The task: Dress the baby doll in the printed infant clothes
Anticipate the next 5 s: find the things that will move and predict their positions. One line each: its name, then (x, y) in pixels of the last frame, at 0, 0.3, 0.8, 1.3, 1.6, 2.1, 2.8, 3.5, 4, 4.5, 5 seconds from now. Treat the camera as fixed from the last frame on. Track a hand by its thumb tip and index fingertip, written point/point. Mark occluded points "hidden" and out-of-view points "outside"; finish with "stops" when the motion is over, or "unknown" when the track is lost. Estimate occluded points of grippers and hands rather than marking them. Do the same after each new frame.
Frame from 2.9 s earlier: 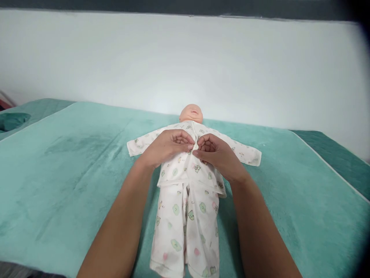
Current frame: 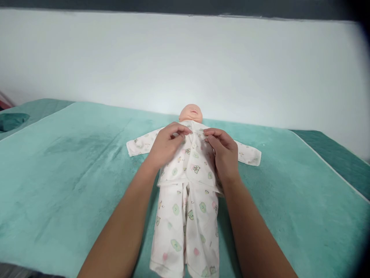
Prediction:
left hand: (184, 136)/(192, 134) (181, 138)/(194, 139) (189, 139)/(198, 141) (182, 138)/(193, 141) (187, 141)/(193, 148) (181, 137)/(191, 139) (177, 137)/(186, 140) (171, 136)/(178, 137) (167, 134)/(174, 135) (170, 129)/(170, 128) (174, 131)/(174, 133)
right hand: (211, 137)/(207, 134) (209, 137)/(203, 136) (205, 138)/(200, 136) (205, 139)/(197, 138) (206, 141)/(196, 139) (205, 142)/(194, 140) (206, 142)/(195, 138) (183, 177)/(185, 186) (170, 183)/(181, 192) (160, 189)/(161, 194) (156, 198)/(154, 206)

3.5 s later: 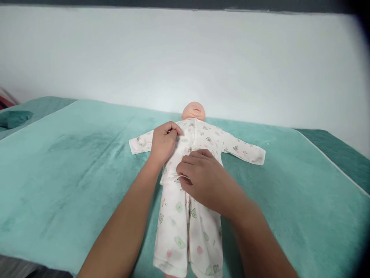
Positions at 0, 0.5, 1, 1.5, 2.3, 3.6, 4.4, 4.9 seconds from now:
white printed baby shirt: (194, 148) (194, 149) (194, 149) (195, 150) (192, 151) (193, 152) (193, 153) (195, 156)
left hand: (174, 134)/(181, 135) (169, 132)/(177, 133) (172, 127)/(173, 126) (176, 129)/(177, 130) (175, 129)/(177, 128) (143, 148)/(136, 136) (124, 140)/(130, 135) (133, 172)/(137, 163)
right hand: (187, 175)/(188, 184) (174, 181)/(184, 190) (164, 186)/(164, 191) (159, 196)/(157, 203) (202, 144)/(193, 139) (246, 152)/(248, 145) (264, 148)/(265, 143) (239, 191)/(240, 172)

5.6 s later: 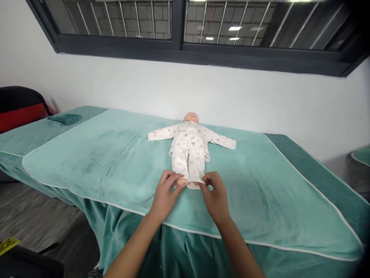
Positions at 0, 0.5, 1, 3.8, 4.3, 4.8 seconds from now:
white garment with teal print: hidden hidden hidden (212, 199) (245, 171) (254, 174)
left hand: (184, 184)/(185, 178) (179, 182)/(179, 178) (176, 188)/(178, 183) unknown
right hand: (200, 181)/(204, 185) (185, 185)/(184, 178) (188, 190)/(185, 188) (237, 183)/(218, 180) (243, 173)/(247, 161) (203, 140)/(200, 137)

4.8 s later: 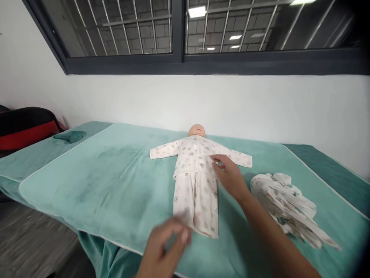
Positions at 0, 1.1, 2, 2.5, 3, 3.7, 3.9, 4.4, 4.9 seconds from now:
left hand: (181, 203)/(188, 212) (193, 137)/(199, 134) (196, 142)/(200, 143) (197, 145)/(200, 149) (197, 152)/(200, 153) (197, 144)/(193, 148) (189, 143)/(184, 146) (161, 149)/(165, 146) (180, 144)/(183, 139)
right hand: (214, 161)/(210, 157) (201, 135)/(200, 136) (203, 140)/(200, 140) (202, 142)/(199, 146) (204, 149)/(201, 149) (200, 150)/(197, 151) (201, 153)/(202, 152) (228, 157)/(225, 156) (211, 146)/(207, 141)

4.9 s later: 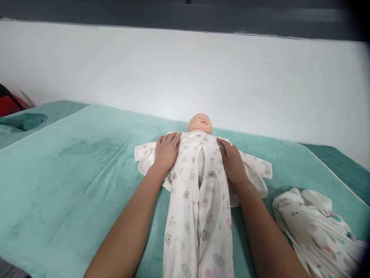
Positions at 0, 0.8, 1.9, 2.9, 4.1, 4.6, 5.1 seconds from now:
white printed baby shirt: (201, 164) (168, 169) (172, 167) (168, 166) (236, 179) (236, 170) (231, 165)
baby doll: (200, 168) (198, 167) (207, 162) (198, 161) (198, 167) (193, 163) (185, 161)
left hand: (177, 142)/(182, 134) (164, 141)/(165, 144) (158, 143)/(160, 145) (160, 145)/(163, 143) (227, 152)/(226, 150) (219, 142)/(222, 142) (211, 136)/(217, 134)
right hand: (221, 148)/(215, 140) (169, 143)/(171, 142) (187, 136)/(185, 137) (173, 140)/(170, 140) (234, 152)/(227, 143) (245, 151)/(234, 144) (252, 153)/(252, 145)

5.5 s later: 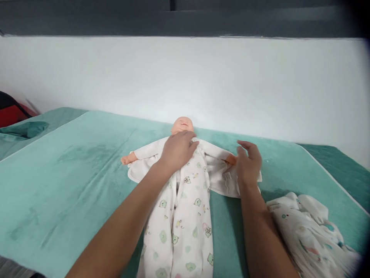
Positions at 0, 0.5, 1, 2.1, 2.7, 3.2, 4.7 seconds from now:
white printed baby pants: (177, 208) (179, 221) (182, 232) outside (183, 265) outside hidden
left hand: (196, 143)/(196, 140) (189, 157)/(183, 150) (177, 181)/(166, 177) outside/(158, 240) outside/(167, 259) outside unknown
right hand: (237, 148)/(236, 143) (190, 160)/(194, 149) (201, 179)/(211, 188) outside/(206, 263) outside/(207, 269) outside unknown

